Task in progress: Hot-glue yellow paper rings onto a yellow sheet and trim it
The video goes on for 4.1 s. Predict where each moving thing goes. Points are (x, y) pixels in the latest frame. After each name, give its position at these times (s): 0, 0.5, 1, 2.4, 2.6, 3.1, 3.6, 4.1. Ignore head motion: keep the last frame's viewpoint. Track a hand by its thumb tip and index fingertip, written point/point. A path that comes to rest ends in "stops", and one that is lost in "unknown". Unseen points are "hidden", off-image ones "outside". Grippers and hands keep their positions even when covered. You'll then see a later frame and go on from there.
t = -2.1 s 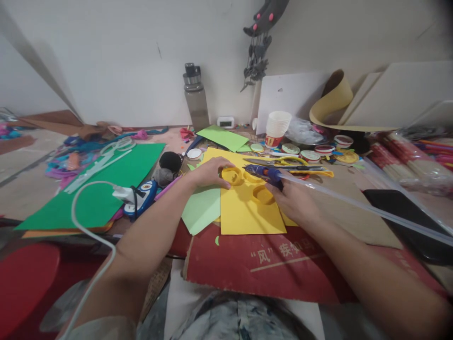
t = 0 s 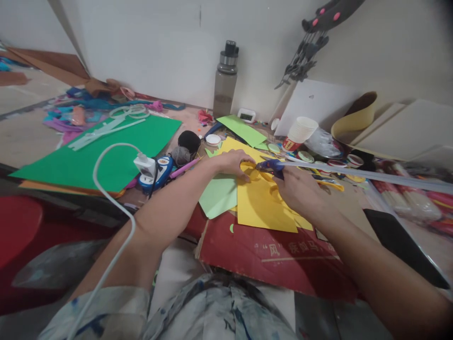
right hand: (275, 177)/(276, 177) (275, 175)/(275, 174) (270, 175)/(270, 169) (266, 175)/(265, 171) (270, 176)/(269, 174) (270, 175)/(269, 173) (269, 175)/(268, 171) (274, 176)/(275, 174)

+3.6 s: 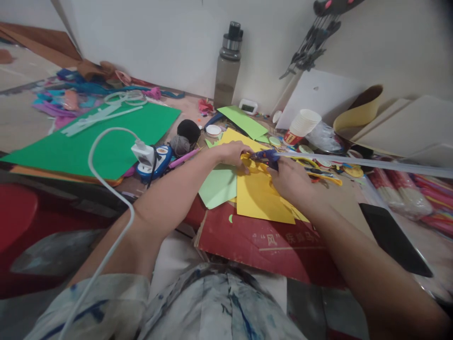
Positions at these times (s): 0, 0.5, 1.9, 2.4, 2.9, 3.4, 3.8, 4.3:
blue hot glue gun: (269, 158) (277, 160) (278, 163) (276, 162) (277, 161) (277, 160) (278, 161) (281, 150)
right hand: (269, 167)/(268, 163) (274, 169)/(275, 167) (276, 171)/(277, 168) (275, 171)/(276, 169) (276, 171)/(277, 169) (276, 171)/(277, 166) (278, 171)/(278, 166) (282, 162)/(283, 157)

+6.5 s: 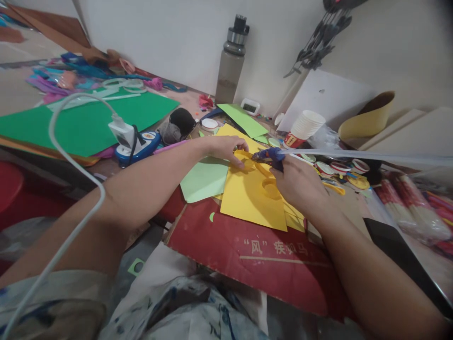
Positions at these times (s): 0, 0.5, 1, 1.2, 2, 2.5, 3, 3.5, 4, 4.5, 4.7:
blue hot glue gun: (273, 157) (266, 154) (270, 157) (272, 157) (269, 156) (263, 156) (268, 156) (277, 156) (276, 156) (276, 157) (289, 155)
right hand: (272, 168)/(274, 166) (266, 166)/(267, 160) (272, 167)/(273, 164) (274, 168)/(275, 166) (272, 167)/(272, 165) (263, 166)/(264, 161) (269, 167)/(269, 164) (276, 167)/(276, 161) (274, 168)/(274, 164) (275, 166)/(275, 164) (279, 166)/(280, 165)

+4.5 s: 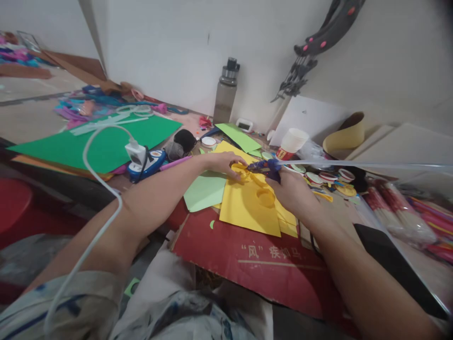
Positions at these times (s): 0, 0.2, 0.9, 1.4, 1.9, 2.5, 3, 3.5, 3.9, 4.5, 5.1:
blue hot glue gun: (269, 169) (279, 167) (288, 166) (284, 167) (284, 168) (280, 169) stops
right hand: (268, 177)/(268, 175) (272, 176)/(273, 175) (279, 172)/(277, 176) (274, 176)/(274, 179) (275, 176)/(274, 179) (272, 178)/(271, 178) stops

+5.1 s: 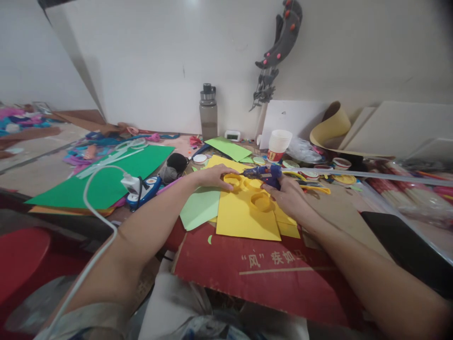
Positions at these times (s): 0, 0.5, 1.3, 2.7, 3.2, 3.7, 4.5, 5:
yellow sheet with paper rings: (247, 203) (247, 203) (247, 203) (247, 203) (240, 201) (230, 197) (229, 199) (234, 199)
left hand: (233, 190)/(241, 175) (233, 190)/(241, 175) (234, 190)/(240, 176) (229, 195)/(239, 170) (225, 193)/(236, 163) (222, 189)/(223, 169) (224, 193)/(233, 170) (232, 193)/(238, 172)

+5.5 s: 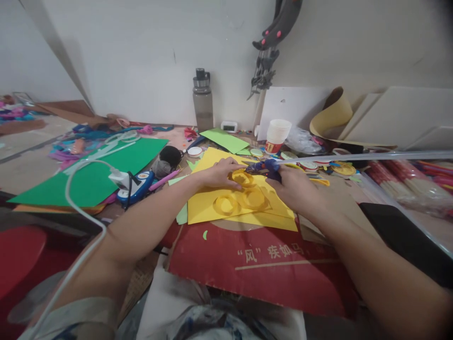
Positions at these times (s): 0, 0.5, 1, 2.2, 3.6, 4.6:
blue hot glue gun: (268, 168) (267, 171) (266, 172) (266, 174) (262, 173) (259, 174)
right hand: (268, 178)/(267, 175) (268, 179)/(269, 178) (267, 180)/(268, 177) (268, 182)/(271, 184) (262, 182)/(266, 182) (258, 183)/(262, 182)

